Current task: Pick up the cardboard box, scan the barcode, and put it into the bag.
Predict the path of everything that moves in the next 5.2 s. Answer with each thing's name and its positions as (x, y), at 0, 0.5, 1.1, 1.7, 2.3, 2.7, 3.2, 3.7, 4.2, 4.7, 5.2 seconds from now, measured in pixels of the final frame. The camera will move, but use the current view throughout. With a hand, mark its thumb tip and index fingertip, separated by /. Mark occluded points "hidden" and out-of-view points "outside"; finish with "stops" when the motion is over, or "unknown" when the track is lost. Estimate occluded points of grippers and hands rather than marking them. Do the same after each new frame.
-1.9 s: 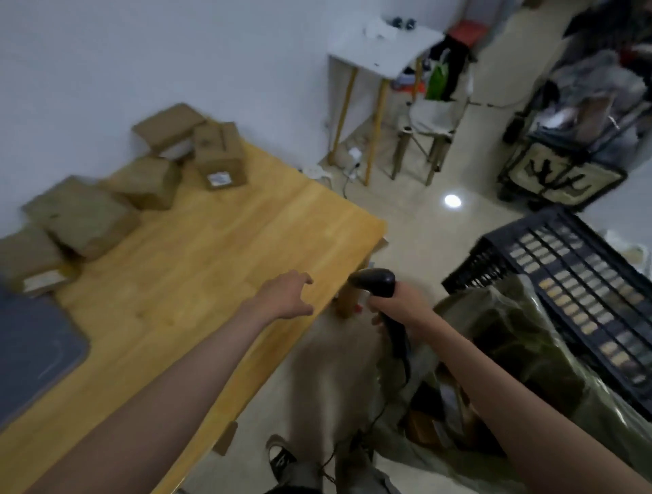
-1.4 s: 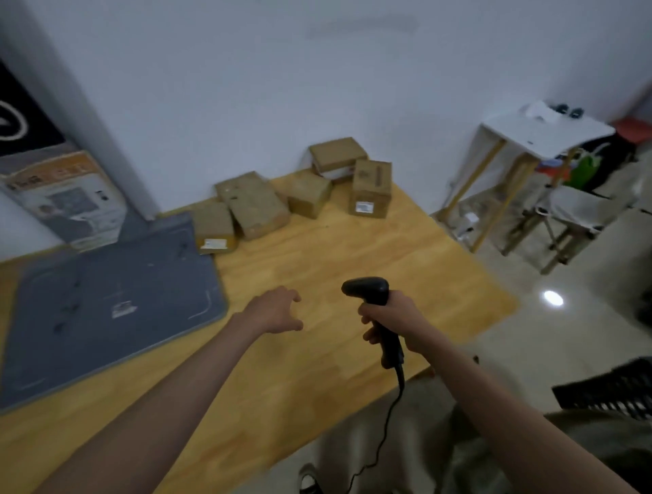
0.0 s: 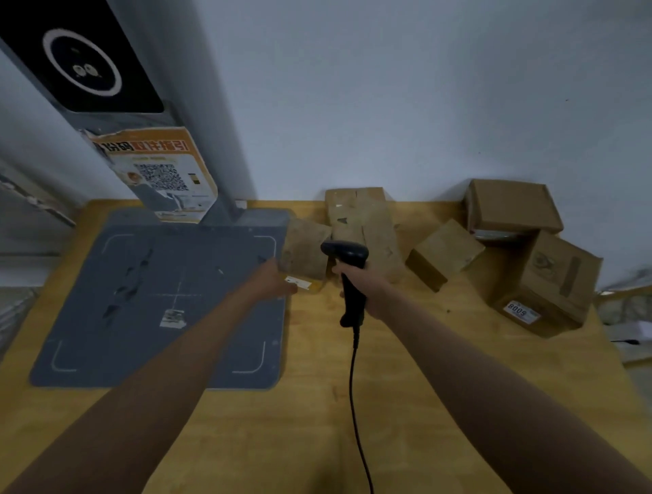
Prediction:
black barcode scanner: (351, 277) (338, 285) (390, 461) outside outside outside outside outside outside outside outside
small cardboard box with yellow tape: (306, 255) (306, 257) (332, 399) outside (294, 493) outside outside outside outside outside outside
left hand: (295, 288)/(294, 274) (305, 298)/(298, 274) (332, 472)/(311, 401) outside outside outside outside outside outside outside outside
right hand: (332, 271)/(336, 272) (318, 279)/(320, 276) (363, 450)/(358, 432) outside outside outside outside outside outside outside outside

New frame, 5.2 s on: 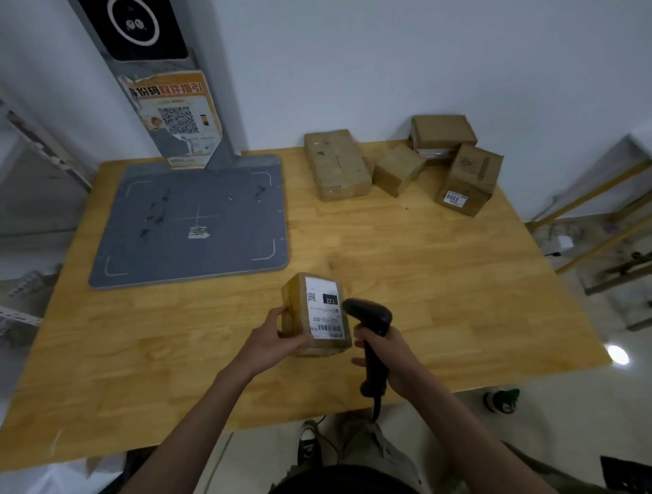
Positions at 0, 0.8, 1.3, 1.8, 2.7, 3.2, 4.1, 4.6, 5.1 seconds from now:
black barcode scanner: (374, 341) outside outside outside outside outside outside (542, 356) (521, 242)
small cardboard box with yellow tape: (317, 315) (498, 419) outside outside outside outside outside outside hidden
left hand: (314, 335)/(289, 305) (469, 450)/(475, 385) outside outside outside outside outside/(582, 458) (445, 328)/(452, 293) (438, 248)/(434, 225)
right hand: (352, 332)/(351, 330) (515, 468)/(513, 455) outside outside outside outside outside (524, 337)/(520, 337) (505, 229)/(504, 230)

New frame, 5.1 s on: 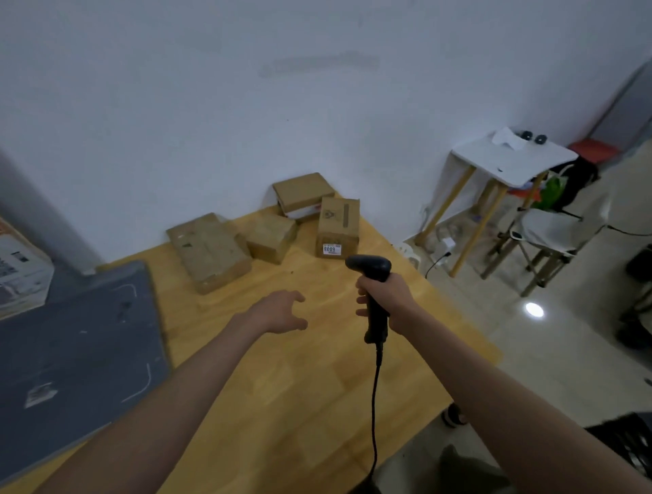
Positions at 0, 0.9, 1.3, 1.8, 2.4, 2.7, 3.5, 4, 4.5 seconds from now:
black barcode scanner: (375, 292) (367, 238) (369, 246) (342, 323) (326, 458) (329, 451) (239, 453) (291, 438) (302, 445)
cardboard box with printed logo: (338, 227) (339, 223) (339, 231) (295, 313) (265, 430) (266, 426) (189, 438) (217, 433) (238, 436)
left hand: (308, 322)/(303, 296) (333, 232)/(313, 228) (334, 243)/(329, 231) (291, 339)/(273, 317) outside/(230, 451) (294, 455)/(251, 411) (217, 481)/(163, 446) (217, 478)/(174, 445) (231, 485)/(194, 454)
right hand: (357, 285)/(359, 285) (355, 233)/(357, 235) (358, 242)/(358, 238) (325, 321)/(322, 316) (304, 459)/(304, 459) (308, 452)/(310, 449) (212, 459)/(214, 460) (269, 443)/(270, 443) (282, 455)/(279, 452)

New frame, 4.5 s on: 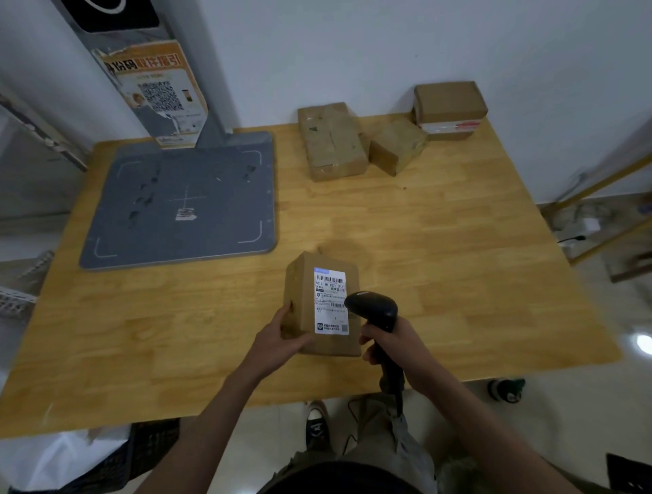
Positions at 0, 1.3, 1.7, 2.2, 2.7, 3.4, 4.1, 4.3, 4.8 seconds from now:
black barcode scanner: (383, 332) (361, 302) (359, 301) (354, 297) (354, 312) outside outside outside outside
cardboard box with printed logo: (323, 305) (309, 310) (309, 311) (307, 311) (300, 315) (506, 438) outside outside outside
left hand: (314, 334)/(288, 300) (288, 341)/(294, 274) (292, 337)/(294, 274) (290, 340)/(293, 275) (293, 348)/(272, 317) (454, 419)/(451, 364) outside outside outside
right hand: (364, 332)/(360, 329) (378, 312)/(362, 299) (377, 303)/(358, 294) (372, 304)/(361, 296) (339, 322)/(338, 321) (513, 483)/(523, 463) outside outside outside

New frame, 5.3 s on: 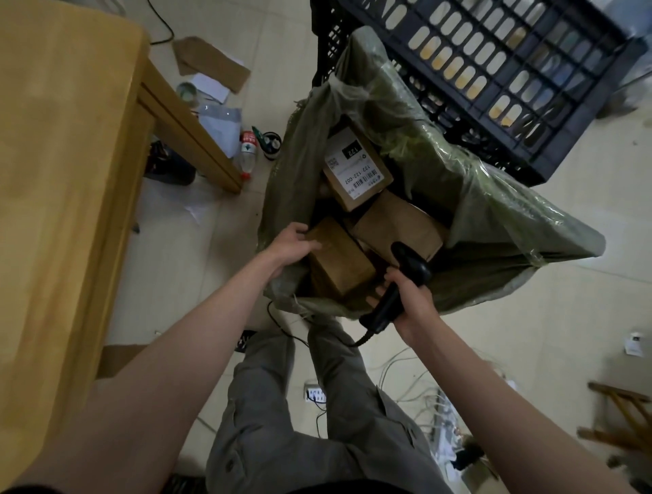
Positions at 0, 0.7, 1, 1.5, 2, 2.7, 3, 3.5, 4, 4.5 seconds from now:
black barcode scanner: (399, 285) (352, 327) (361, 343) (344, 321) (300, 331) outside outside hidden outside outside
cardboard box with printed logo: (339, 258) (326, 265) (326, 265) (326, 265) (326, 265) hidden hidden hidden hidden hidden
green woven bag: (407, 194) (405, 199) (391, 203) (362, 202) (371, 202) (259, 204) stops
left hand: (321, 245)/(308, 228) (262, 300)/(263, 295) (250, 314)/(248, 313) (158, 295)/(158, 298) (187, 364)/(199, 356) outside outside outside outside outside
right hand: (385, 276)/(386, 275) (334, 324)/(335, 321) (343, 336)/(341, 337) (320, 316)/(315, 318) (269, 334)/(275, 330) outside outside unknown

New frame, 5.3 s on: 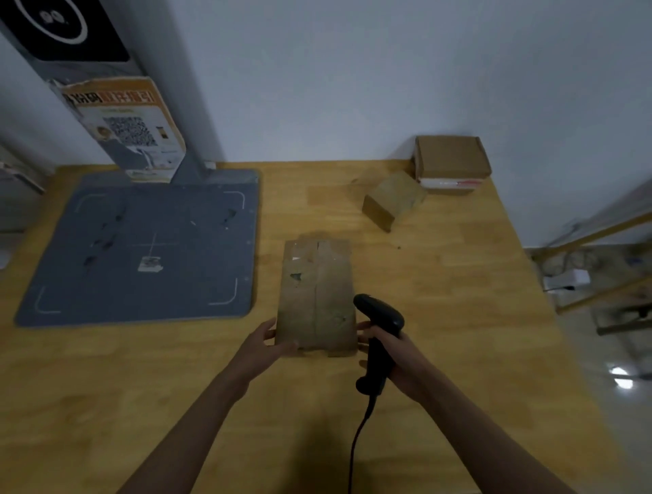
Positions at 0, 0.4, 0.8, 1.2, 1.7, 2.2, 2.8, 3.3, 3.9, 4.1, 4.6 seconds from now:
black barcode scanner: (379, 339) (379, 453) (387, 438) (374, 429) (332, 410) (386, 388) (383, 393) (385, 419) (378, 400) (370, 409) (362, 402)
long flat taped cardboard box: (317, 295) (318, 378) (321, 386) (301, 375) (290, 367) (285, 362) (296, 355) (324, 382) (321, 378) stops
left hand: (298, 338)/(278, 316) (298, 442)/(273, 389) (336, 417)/(309, 354) (329, 392)/(290, 336) (312, 398)/(292, 353) (272, 398)/(289, 346) (283, 375)/(275, 329) (306, 400)/(296, 353) (279, 397)/(290, 349) stops
right hand: (361, 334)/(355, 335) (360, 443)/(355, 439) (370, 424)/(366, 422) (356, 416)/(354, 415) (313, 400)/(309, 401) (375, 367)/(366, 365) (367, 375)/(367, 370) (366, 410)/(363, 404) (377, 422)/(369, 397) (373, 436)/(359, 400) (367, 429)/(352, 391)

